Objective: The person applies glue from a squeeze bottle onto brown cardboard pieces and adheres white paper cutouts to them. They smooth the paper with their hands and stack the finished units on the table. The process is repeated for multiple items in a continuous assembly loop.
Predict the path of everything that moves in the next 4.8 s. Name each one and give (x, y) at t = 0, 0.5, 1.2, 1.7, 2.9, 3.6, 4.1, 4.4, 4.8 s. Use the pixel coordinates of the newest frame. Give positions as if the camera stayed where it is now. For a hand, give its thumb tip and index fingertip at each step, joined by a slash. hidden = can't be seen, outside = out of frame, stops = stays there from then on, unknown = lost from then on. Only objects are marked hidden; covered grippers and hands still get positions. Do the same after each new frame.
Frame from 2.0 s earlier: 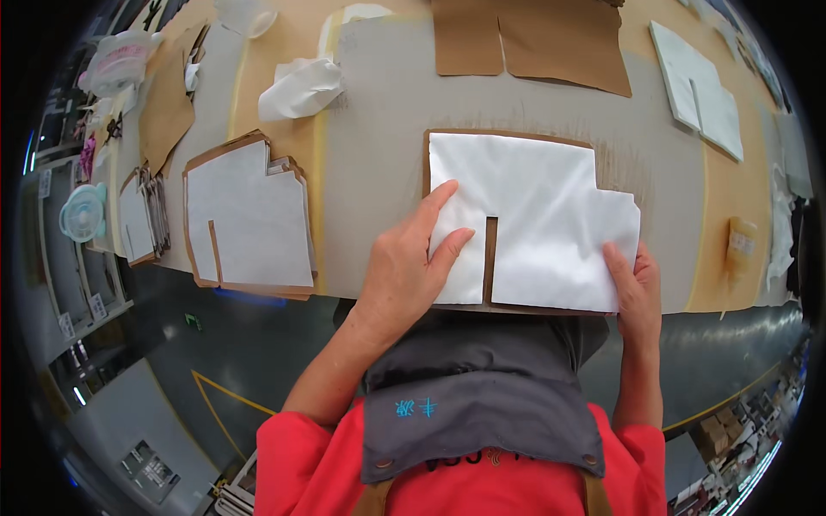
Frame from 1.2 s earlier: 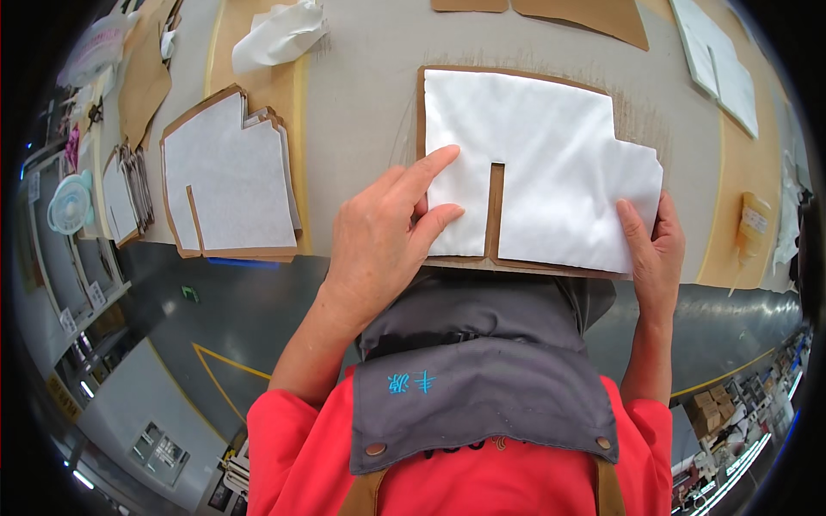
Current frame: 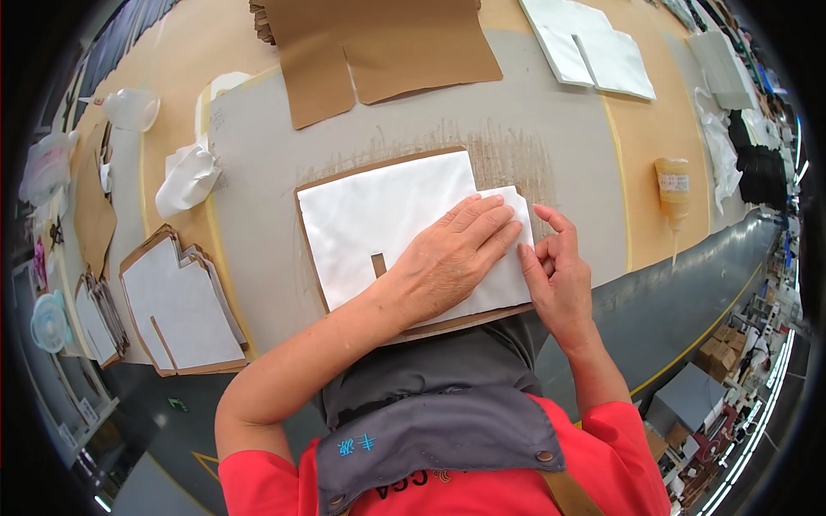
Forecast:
white paper cutout: (407, 232) (409, 236) (400, 249) (400, 249) (406, 248) (389, 245) (388, 250) (398, 248) (418, 260)
brown cardboard piece with white paper lining: (407, 243) (407, 243) (407, 243) (407, 243) (407, 243) (407, 243) (407, 243) (407, 243) (400, 221)
left hand: (496, 250)/(512, 224) (500, 262)/(519, 226) (520, 284)/(540, 225) (383, 219)/(354, 163) (299, 249)/(280, 213) (303, 245)/(308, 199) (318, 232)/(334, 214) (311, 226)/(330, 207) (310, 224)/(339, 209)
right hand: (526, 248)/(541, 210) (530, 249)/(546, 220) (530, 314)/(535, 273) (390, 226)/(414, 147) (374, 178)/(362, 177) (376, 185)/(358, 182) (371, 203)/(349, 172) (391, 199)/(379, 186) (452, 237)/(448, 252)

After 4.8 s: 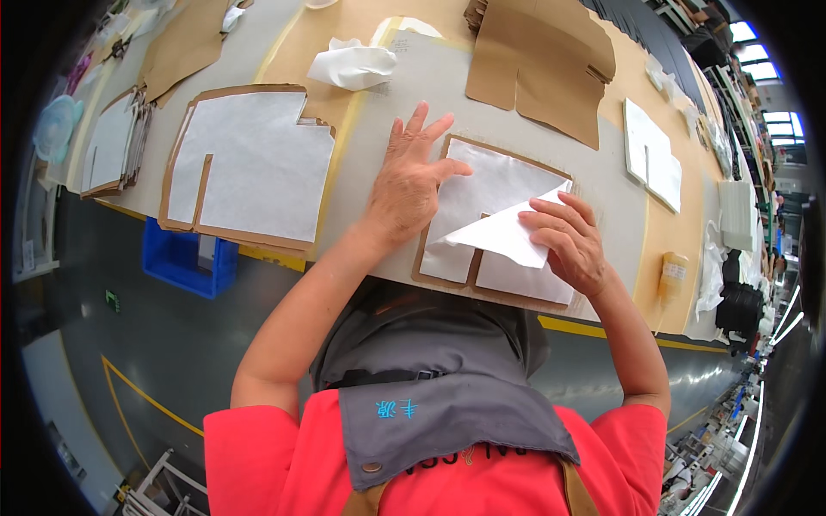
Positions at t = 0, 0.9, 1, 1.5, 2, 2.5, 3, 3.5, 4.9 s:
white paper cutout: (514, 235) (642, 276) (637, 276) (642, 270) stops
brown cardboard piece with white paper lining: (497, 206) (518, 225) (510, 225) (503, 223) (497, 228) (503, 222) (499, 231) (486, 220) (247, 167)
left hand: (430, 170)/(462, 172) (409, 167)/(446, 182) (404, 171)/(444, 183) (423, 272)/(454, 270) (431, 272)/(471, 273) (489, 238)/(527, 230) (507, 207)/(523, 169) (533, 320)/(560, 282) (164, 155)/(153, 136)
right hand: (536, 233)/(540, 238) (676, 248)/(672, 237) (666, 238)/(665, 227) (498, 315)/(495, 286) (545, 303)/(552, 275) (544, 293)/(556, 263) (545, 276)/(554, 252) (530, 181)/(542, 164) (355, 105)/(369, 92)

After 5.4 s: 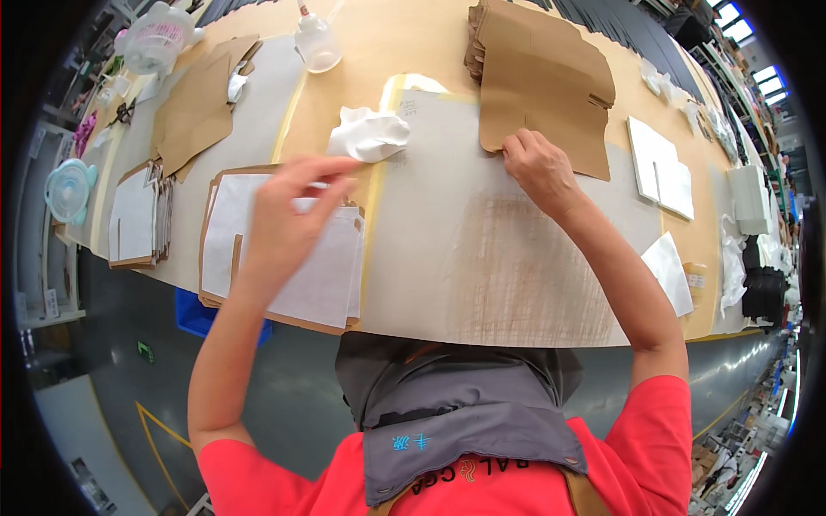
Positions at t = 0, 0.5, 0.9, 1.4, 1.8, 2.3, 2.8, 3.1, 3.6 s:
brown cardboard piece: (545, 103) (506, 225) (513, 245) (535, 276) stops
squeeze bottle of amber glue: (694, 281) (694, 281) (694, 281) (694, 281) (694, 281) (698, 278) (725, 305) (668, 280) (635, 250)
left hand: (348, 183)/(352, 162) (475, 214)/(475, 206) (475, 228)/(476, 216) (476, 272)/(471, 211) (517, 293)/(540, 251) unknown
right hand: (515, 155)/(518, 154) (530, 249)/(546, 221) (569, 232)/(587, 229) (586, 273)/(600, 268) (691, 259)/(715, 255) (704, 268)/(694, 266) (739, 319)/(728, 281) (682, 292)/(671, 256) (631, 273)/(635, 228)

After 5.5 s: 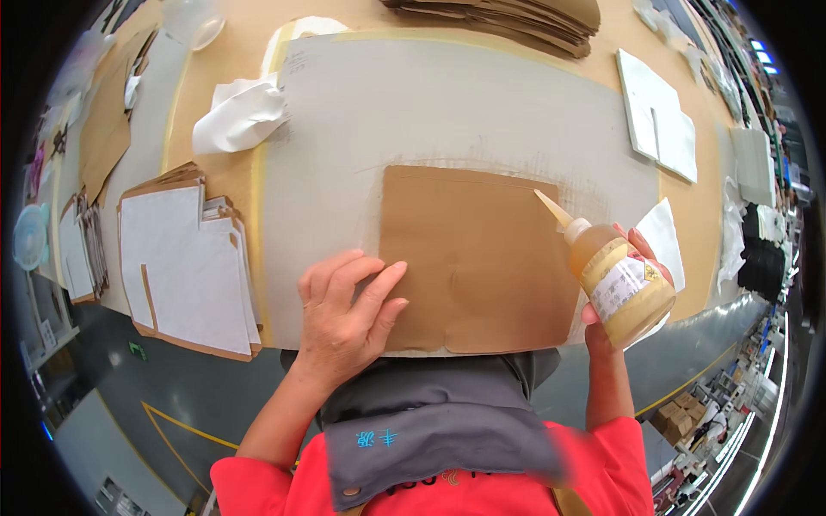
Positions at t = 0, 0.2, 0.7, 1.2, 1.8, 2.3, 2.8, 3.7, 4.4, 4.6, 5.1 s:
squeeze bottle of amber glue: (617, 280) (638, 278) (643, 284) (653, 309) (648, 337) (634, 370) (623, 363) (577, 341) (563, 318) (583, 316) (595, 308)
left hand: (400, 299)/(401, 269) (398, 299)/(398, 267) (395, 295)/(397, 264) (390, 294)/(392, 265) (383, 287)/(389, 259) (386, 284)/(390, 255) (386, 282)/(391, 254) (383, 279)/(398, 258) (359, 293)/(384, 275) stops
right hand: (568, 327)/(646, 255) (611, 307)/(663, 249) (633, 317)/(667, 257) (639, 336)/(676, 283) (644, 365)/(673, 314) (630, 397)/(659, 350) (634, 386)/(634, 346) (612, 372)/(588, 313) (516, 379)/(603, 265) (544, 374)/(616, 265) (587, 351)/(626, 266)

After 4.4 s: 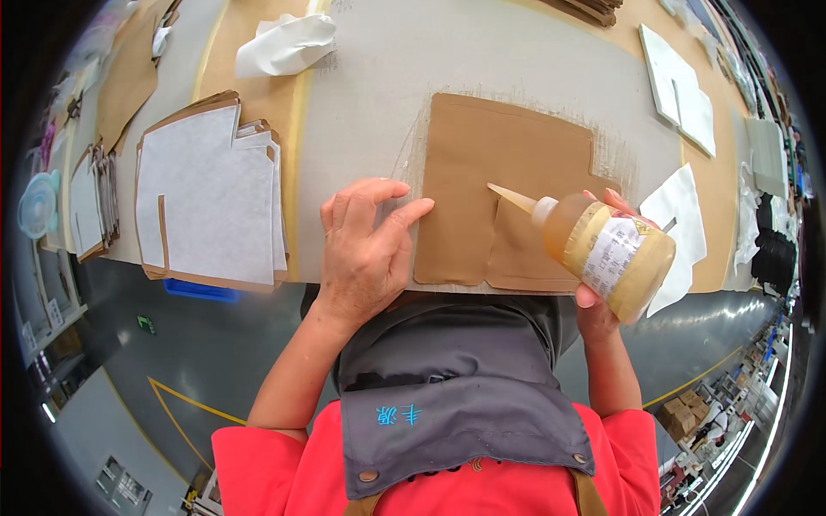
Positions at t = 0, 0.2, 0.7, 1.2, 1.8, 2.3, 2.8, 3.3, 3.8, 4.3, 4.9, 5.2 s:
squeeze bottle of amber glue: (604, 252) (622, 251) (631, 248) (617, 295) (665, 240) (621, 218) (609, 262) (581, 277) (621, 176) (581, 101) (576, 179) (562, 230)
left hand: (395, 226)/(423, 206) (395, 226)/(423, 206) (390, 224)/(423, 203) (388, 220)/(424, 201) (385, 224)/(421, 204) (392, 231)/(421, 208) (390, 227)/(420, 206) (389, 226)/(421, 205) (369, 216)/(407, 189) (383, 228)/(412, 196) stops
right hand: (564, 309)/(639, 202) (594, 301)/(649, 207) (631, 282)/(658, 210) (613, 339)/(633, 247) (699, 266)/(670, 213) (635, 250)/(643, 183) (621, 297)/(627, 214) (589, 321)/(598, 224) (659, 208)/(616, 149) (608, 117)/(587, 87) (605, 201)/(583, 147) (583, 263)/(573, 181)

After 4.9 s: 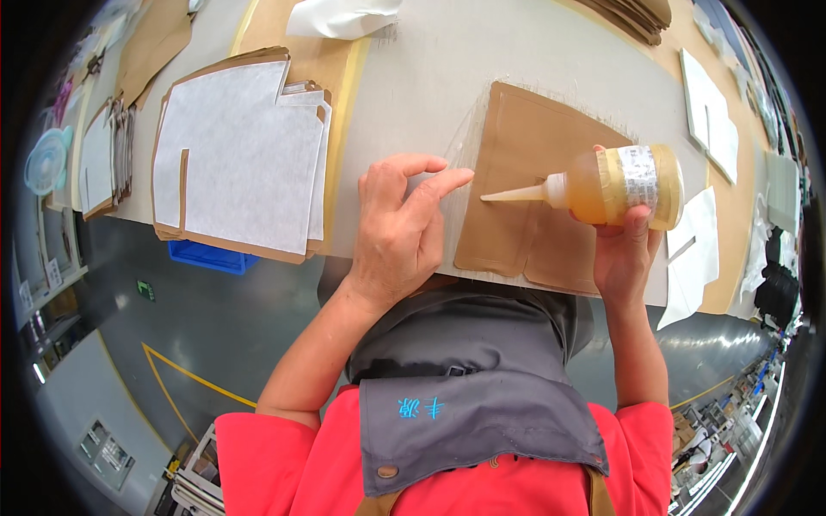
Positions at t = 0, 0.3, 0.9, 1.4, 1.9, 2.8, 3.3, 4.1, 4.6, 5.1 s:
white paper cutout: (693, 252) (693, 252) (693, 252) (693, 252) (704, 262) (753, 288) (571, 238) (578, 209) stops
squeeze bottle of amber glue: (622, 186) (605, 233) (725, 270) (738, 261) stops
left hand: (423, 203)/(461, 175) (425, 203)/(464, 175) (405, 196)/(450, 171) (386, 196)/(433, 172) (520, 175)/(577, 167) (766, 270)/(752, 246) (506, 205)/(501, 182) (520, 170)/(517, 154) (522, 170)/(516, 151) (521, 179)/(513, 151)
right hand: (645, 210)/(625, 157) (623, 266)/(613, 188) (747, 295)/(727, 238) (726, 236)/(750, 237) (708, 209)/(706, 207) (714, 301)/(696, 239) (630, 275)/(628, 246) (634, 245)/(635, 221) stops

